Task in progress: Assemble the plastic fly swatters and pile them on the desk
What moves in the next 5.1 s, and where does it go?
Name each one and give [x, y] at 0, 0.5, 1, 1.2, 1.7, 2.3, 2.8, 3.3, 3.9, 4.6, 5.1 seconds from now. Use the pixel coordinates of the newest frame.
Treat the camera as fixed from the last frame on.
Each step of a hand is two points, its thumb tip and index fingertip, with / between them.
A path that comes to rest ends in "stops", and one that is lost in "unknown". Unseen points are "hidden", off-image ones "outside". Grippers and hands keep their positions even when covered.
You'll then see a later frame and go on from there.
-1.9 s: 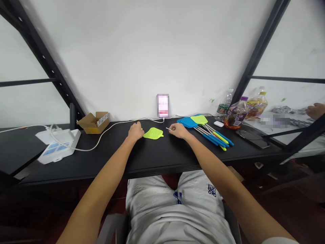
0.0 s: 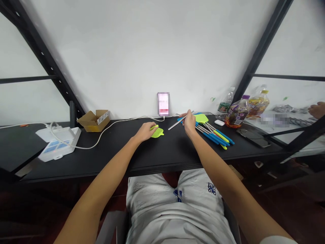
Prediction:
green fly swatter head: [157, 133] [157, 133] [157, 133] [157, 133] [156, 132] [178, 110] [180, 108] [180, 110] [178, 111] [144, 116] [135, 123]
metal swatter rod: [171, 124] [172, 121] [168, 122] [167, 121] [158, 119] [161, 121] [163, 121] [164, 121] [164, 123] [141, 130] [132, 132]
green swatter handle: [154, 127] [157, 127] [156, 127] [156, 126] hidden hidden hidden hidden hidden [136, 144] [130, 145]
left hand: [158, 127]/[157, 128] [161, 127]/[160, 131] [161, 128]/[161, 130] [160, 126]/[161, 127] [154, 123]/[154, 124] [155, 126]/[154, 129] [158, 127]/[156, 130] [158, 127]/[157, 131] [158, 129]/[157, 132] [142, 128]/[139, 132] [135, 134]/[131, 134]

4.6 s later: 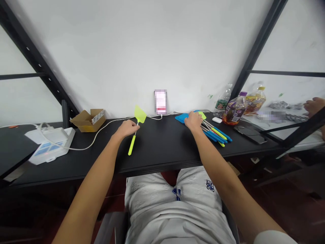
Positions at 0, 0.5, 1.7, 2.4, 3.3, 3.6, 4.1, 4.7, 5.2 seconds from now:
green fly swatter head: [140, 115] [130, 122] stops
metal swatter rod: [137, 129] [128, 131] [125, 133] stops
green swatter handle: [132, 144] [125, 145] [120, 144] stops
blue fly swatter head: [181, 119] [184, 119] [200, 110] [203, 112] [154, 128] stops
metal swatter rod: hidden hidden [176, 120] [174, 123] [178, 136] [176, 136] [166, 132] [165, 131] [165, 129]
blue swatter handle: hidden hidden [163, 125] [158, 129] [145, 122] hidden hidden hidden hidden
left hand: [138, 127]/[135, 132] [131, 133]/[127, 133] [163, 132]/[162, 123] [158, 131]/[157, 131] [149, 120]/[146, 125] [151, 122]/[147, 127] [150, 122]/[146, 127] stops
right hand: [187, 118]/[189, 116] [193, 124]/[195, 119] [184, 111]/[179, 112] [188, 113]/[184, 113] [165, 134]/[165, 134] [165, 135]/[165, 135] [163, 134]/[162, 135] [162, 132]/[161, 135] [162, 131]/[165, 137]

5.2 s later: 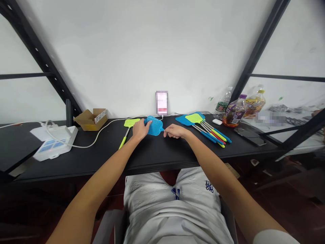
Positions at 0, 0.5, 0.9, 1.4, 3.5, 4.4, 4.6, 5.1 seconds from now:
blue fly swatter head: [155, 126] [152, 125] [152, 125] [153, 125] [155, 121] stops
metal swatter rod: [166, 129] [166, 127] [168, 124] [169, 124] [168, 122] [166, 123] stops
right hand: [163, 131]/[166, 137] [165, 129]/[167, 132] [168, 124]/[170, 130] [169, 126]/[171, 131] [169, 124]/[166, 122] [165, 125]/[164, 127] [165, 125]/[164, 127] [165, 127]/[166, 131]

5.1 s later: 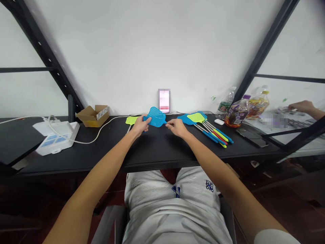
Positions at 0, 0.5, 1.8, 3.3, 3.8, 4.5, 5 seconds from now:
blue fly swatter head: [157, 117] [158, 117] [181, 93] [197, 101] [186, 105] [127, 81] [125, 117]
metal swatter rod: [169, 124] [170, 123] [180, 121] [172, 118] [168, 119] [125, 106] [120, 126]
blue swatter handle: hidden hidden [156, 123] [158, 126] [159, 125] [131, 135] [112, 142]
left hand: [153, 117]/[149, 119] [154, 117]/[148, 119] [159, 126]/[157, 124] [161, 128]/[161, 128] [161, 128]/[161, 128] [127, 115]/[128, 119] [121, 131]/[118, 134]
right hand: [167, 125]/[168, 129] [166, 124]/[168, 128] [179, 109]/[178, 112] [181, 107]/[178, 112] [170, 114]/[170, 119] [191, 120]/[192, 118] [196, 125]/[198, 122]

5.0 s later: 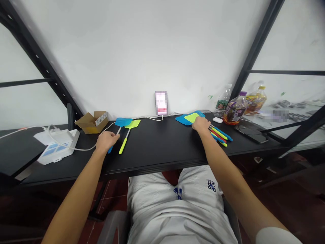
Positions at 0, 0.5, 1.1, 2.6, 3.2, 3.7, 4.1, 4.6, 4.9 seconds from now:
blue fly swatter head: [200, 115] [181, 105] [195, 109] [161, 122] [159, 124] [158, 123] [152, 123] [164, 127] [164, 127]
metal swatter rod: hidden hidden [176, 124] [184, 136] [170, 128] [170, 128] [170, 129] [181, 138] [181, 138]
blue swatter handle: hidden [210, 134] [168, 131] [148, 122] hidden hidden hidden hidden [153, 124]
left hand: [120, 136]/[117, 139] [118, 131]/[116, 134] [173, 135]/[170, 128] [150, 118]/[153, 126] [154, 123]/[152, 124] [152, 121]/[151, 122] [147, 119]/[147, 121] [161, 123]/[160, 123] [157, 124]/[154, 123]
right hand: [194, 124]/[196, 122] [190, 117]/[188, 113] [183, 110]/[176, 118] [168, 127]/[171, 133] [170, 130]/[172, 133] [167, 128]/[175, 132] [168, 130]/[171, 130] [166, 127]/[168, 128] [167, 128]/[172, 128]

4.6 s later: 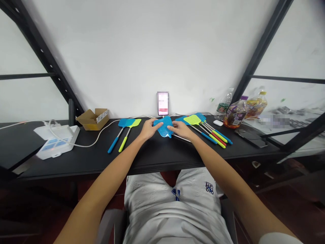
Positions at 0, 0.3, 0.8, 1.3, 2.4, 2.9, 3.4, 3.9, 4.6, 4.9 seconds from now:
blue fly swatter head: [165, 127] [165, 127] [166, 124] [173, 128] [172, 129] [172, 129] [172, 128] [170, 129] stops
metal swatter rod: [182, 138] [182, 138] [182, 138] [182, 138] [173, 122] [173, 122] [159, 119] [162, 120] stops
blue swatter handle: hidden [154, 123] [153, 125] [157, 128] [159, 128] [162, 128] [155, 125] [157, 125] stops
left hand: [163, 123]/[162, 123] [158, 124]/[156, 123] [155, 126]/[154, 124] [159, 129]/[158, 130] [163, 129]/[162, 130] [165, 130]/[165, 131] [159, 123]/[158, 125] stops
right hand: [168, 127]/[169, 128] [168, 128]/[173, 129] [170, 125]/[173, 126] [178, 122]/[181, 125] [178, 115]/[180, 117] [170, 122]/[170, 125] [174, 122]/[179, 124] [173, 133]/[179, 130] [176, 133]/[176, 128] [168, 134]/[170, 122]

